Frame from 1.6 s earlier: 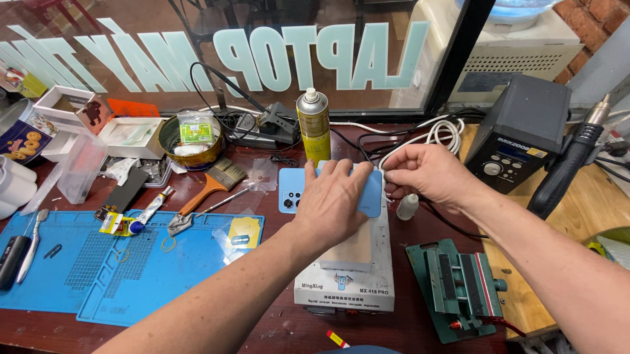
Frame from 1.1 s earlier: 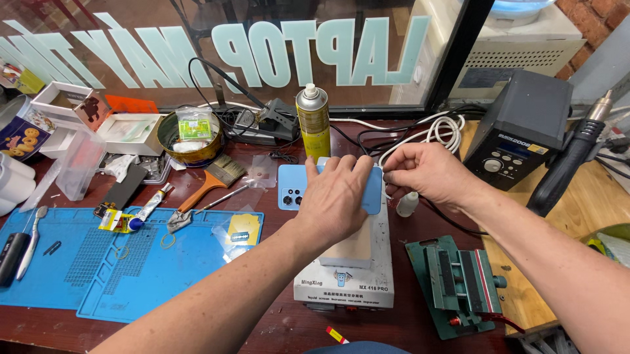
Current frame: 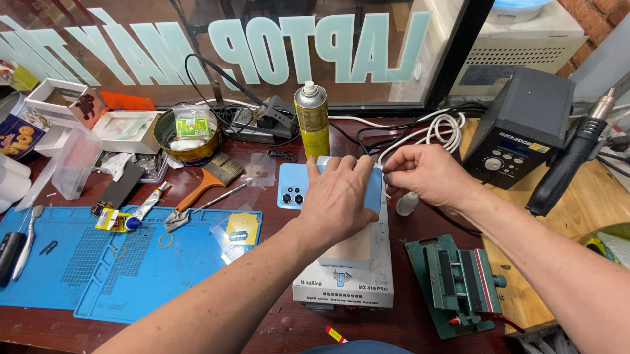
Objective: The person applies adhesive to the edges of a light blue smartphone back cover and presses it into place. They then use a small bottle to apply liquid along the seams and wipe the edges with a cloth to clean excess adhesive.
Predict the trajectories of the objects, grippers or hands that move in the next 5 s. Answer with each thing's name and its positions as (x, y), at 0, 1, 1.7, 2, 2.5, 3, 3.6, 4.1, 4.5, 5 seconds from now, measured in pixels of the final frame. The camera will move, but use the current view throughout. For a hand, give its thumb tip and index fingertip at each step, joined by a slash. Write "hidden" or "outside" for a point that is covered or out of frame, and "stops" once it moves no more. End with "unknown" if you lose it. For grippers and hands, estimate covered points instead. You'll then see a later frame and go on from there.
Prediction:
small thin pry blade: (383, 171) (383, 174) (382, 177) (381, 178) (381, 180) (381, 184) (380, 184) (380, 186) stops
right hand: (388, 179)/(385, 176) (388, 181)/(384, 180) (386, 182)/(382, 181) (385, 182)/(381, 182) (386, 185)/(382, 184) (385, 188)/(382, 187) (384, 188)/(381, 188) stops

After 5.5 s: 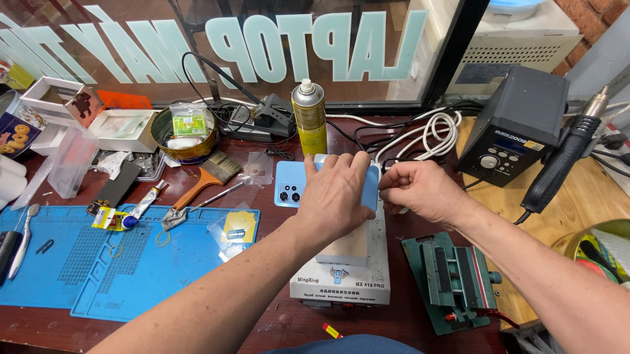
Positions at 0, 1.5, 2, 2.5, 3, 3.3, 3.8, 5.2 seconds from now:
light blue smartphone: (327, 187) (326, 185) (327, 185) (327, 185) (327, 186) (328, 185) (329, 185) (346, 152)
small thin pry blade: (379, 191) (378, 195) (379, 199) (379, 201) (378, 204) (379, 204) (379, 205) (373, 112)
left hand: (369, 218)/(362, 170) (371, 217)/(362, 169) (371, 216)/(363, 168) (371, 216)/(362, 169) (369, 216)/(362, 169) (368, 215)/(362, 168) (368, 217)/(363, 168) (382, 134)/(336, 115)
right hand: (382, 194)/(378, 193) (383, 202)/(378, 199) (383, 205)/(378, 201) (383, 208)/(378, 203) (384, 209)/(379, 206) (384, 209)/(379, 205) (383, 209)/(380, 206) (379, 115)/(373, 112)

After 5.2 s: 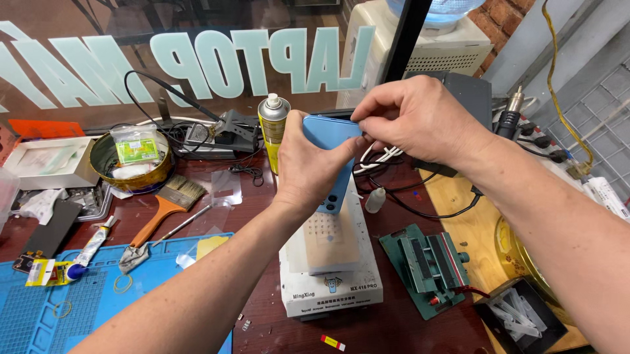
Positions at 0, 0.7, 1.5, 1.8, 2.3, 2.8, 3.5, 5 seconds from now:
left hand: (366, 142)/(316, 127) (350, 143)/(335, 119) (357, 142)/(333, 117) (357, 143)/(332, 119) (358, 141)/(333, 118) (359, 140)/(332, 118) (357, 139)/(332, 118) (351, 145)/(333, 119)

